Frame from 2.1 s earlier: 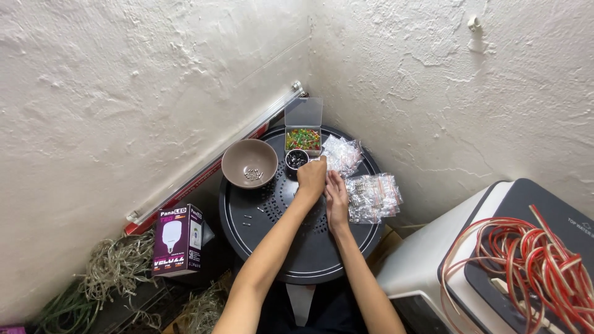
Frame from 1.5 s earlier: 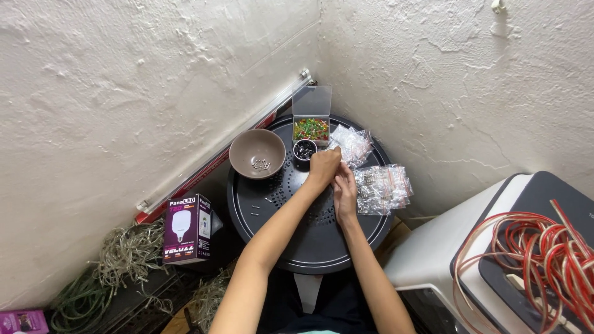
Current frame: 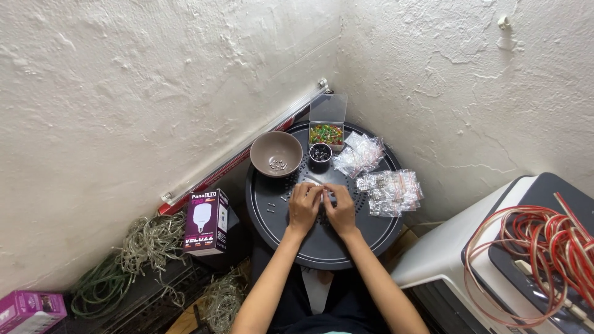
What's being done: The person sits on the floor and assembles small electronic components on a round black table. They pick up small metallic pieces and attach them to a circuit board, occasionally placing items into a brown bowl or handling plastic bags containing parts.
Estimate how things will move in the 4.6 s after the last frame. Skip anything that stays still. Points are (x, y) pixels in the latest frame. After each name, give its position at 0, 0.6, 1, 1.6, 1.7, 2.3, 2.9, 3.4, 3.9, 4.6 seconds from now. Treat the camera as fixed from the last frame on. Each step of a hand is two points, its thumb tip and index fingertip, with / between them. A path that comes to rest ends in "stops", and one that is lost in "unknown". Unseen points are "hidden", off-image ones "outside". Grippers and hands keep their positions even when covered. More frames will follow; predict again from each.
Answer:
small clear plastic zip bag: (321, 188) (322, 188) (318, 190) (318, 188) (317, 187) (317, 179) (319, 184) (311, 180) (307, 184) (312, 187)
left hand: (321, 189)/(323, 189) (321, 188)/(318, 192) (318, 186)/(315, 192) (313, 186)/(312, 186) (308, 183)/(307, 181) (303, 182)/(300, 175) (328, 194)/(321, 176) (316, 183)/(313, 175) (301, 179)/(306, 174) (310, 183)/(315, 178)
right hand: (323, 190)/(324, 185) (325, 189)/(330, 188) (324, 191)/(317, 185) (324, 188)/(323, 188) (329, 186)/(325, 185) (330, 184)/(326, 184) (326, 188)/(320, 193) (338, 184)/(336, 179) (333, 191)/(333, 186) (332, 179)/(332, 179)

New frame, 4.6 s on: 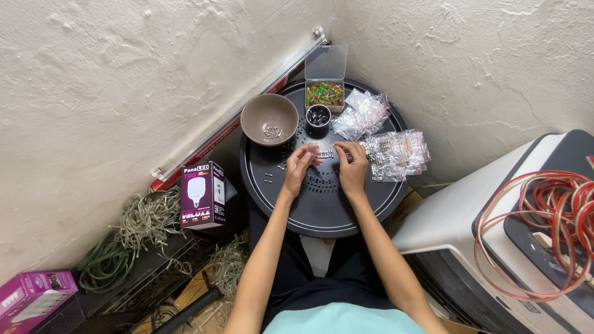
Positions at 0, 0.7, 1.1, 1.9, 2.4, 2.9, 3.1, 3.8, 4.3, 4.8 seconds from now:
small glass fuse: hidden hidden hidden (334, 147) (319, 143) (317, 142) (317, 142) hidden hidden hidden
left hand: (310, 151)/(317, 145) (308, 149)/(318, 145) (301, 148)/(313, 143) (310, 150)/(313, 142) (316, 152)/(317, 143) (314, 152)/(316, 142) (312, 150)/(315, 141) (298, 145)/(309, 139) stops
right hand: (335, 146)/(334, 146) (340, 142)/(336, 134) (331, 155)/(330, 148) (333, 146)/(332, 146) (323, 143)/(318, 142) (322, 143)/(318, 133) (321, 143)/(317, 133) (331, 154)/(330, 143) (333, 158)/(332, 150) (333, 150)/(336, 147)

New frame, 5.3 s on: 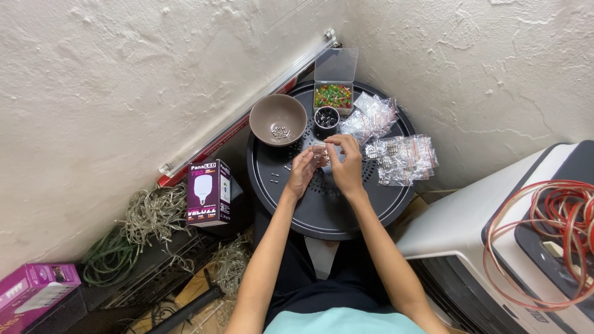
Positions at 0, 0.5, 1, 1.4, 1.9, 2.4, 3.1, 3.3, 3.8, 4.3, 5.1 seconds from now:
small glass fuse: hidden hidden (339, 152) (328, 143) hidden hidden hidden hidden hidden hidden hidden
left hand: (312, 150)/(324, 147) (304, 147)/(317, 143) (305, 148)/(319, 143) (312, 151)/(327, 149) (310, 149)/(326, 147) (308, 147)/(324, 145) (307, 143)/(323, 141) (306, 143)/(323, 140) (310, 145)/(327, 141) (302, 139)/(320, 136) (301, 141)/(319, 139)
right hand: (327, 144)/(324, 142) (335, 162)/(333, 152) (340, 153)/(340, 151) (329, 142)/(328, 140) (343, 146)/(340, 146) (337, 160)/(337, 155) (339, 161)/(336, 154) stops

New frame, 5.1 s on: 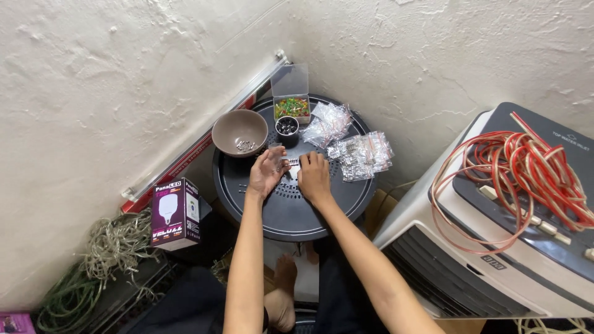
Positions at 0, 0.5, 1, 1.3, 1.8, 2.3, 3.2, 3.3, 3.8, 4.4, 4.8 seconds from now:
small clear plastic zip bag: (276, 160) (280, 140) (278, 142) (282, 149) (271, 150) (264, 156) (271, 160) stops
small glass fuse: hidden hidden hidden hidden hidden hidden hidden hidden hidden (294, 160) (296, 148)
left hand: (266, 149)/(282, 146) (273, 121)/(291, 130) (264, 131)/(279, 127) (268, 135)/(284, 133) (259, 139)/(276, 137) (253, 141)/(270, 139) (262, 147)/(278, 144) stops
right hand: (303, 169)/(301, 161) (301, 170)/(301, 163) (301, 173)/(299, 164) (303, 168)/(301, 161) (304, 170)/(302, 164) (302, 168)/(300, 161) (303, 167)/(300, 160) (302, 167)/(299, 160) (302, 164)/(299, 156) (294, 164)/(291, 156) (295, 149)/(297, 145)

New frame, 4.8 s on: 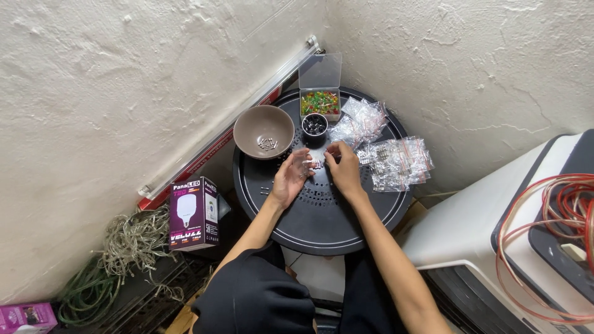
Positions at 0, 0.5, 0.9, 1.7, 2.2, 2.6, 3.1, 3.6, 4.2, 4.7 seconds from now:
small glass fuse: (326, 153) (304, 153) hidden hidden hidden hidden hidden hidden hidden hidden
small glass fuse: hidden hidden hidden hidden hidden (318, 154) (301, 150) hidden hidden hidden
small glass fuse: hidden hidden hidden hidden hidden hidden hidden hidden (315, 166) (299, 147)
right hand: (324, 155)/(327, 150) (305, 153)/(303, 150) (324, 157)/(321, 152) (321, 168)/(316, 160) (322, 166)/(324, 158) (317, 154)/(318, 153) (305, 152)/(299, 147) (317, 169)/(314, 159) (317, 167)/(318, 165) (299, 149)/(298, 143)

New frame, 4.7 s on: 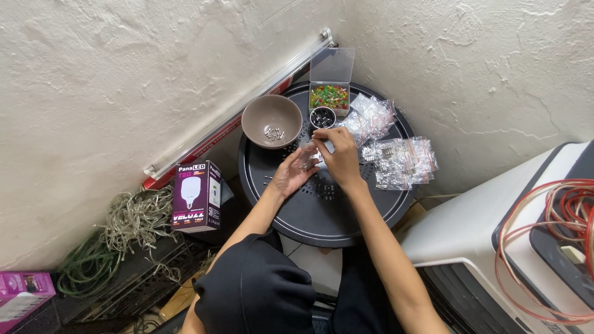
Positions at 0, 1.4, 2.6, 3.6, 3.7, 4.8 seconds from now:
left hand: (298, 147)/(314, 145) (293, 148)/(311, 145) (286, 146)/(305, 141) (293, 148)/(308, 146) stops
right hand: (313, 141)/(312, 134) (327, 151)/(328, 148) (318, 163)/(319, 158) (308, 142)/(308, 138) (310, 143)/(309, 138) (319, 150)/(320, 148)

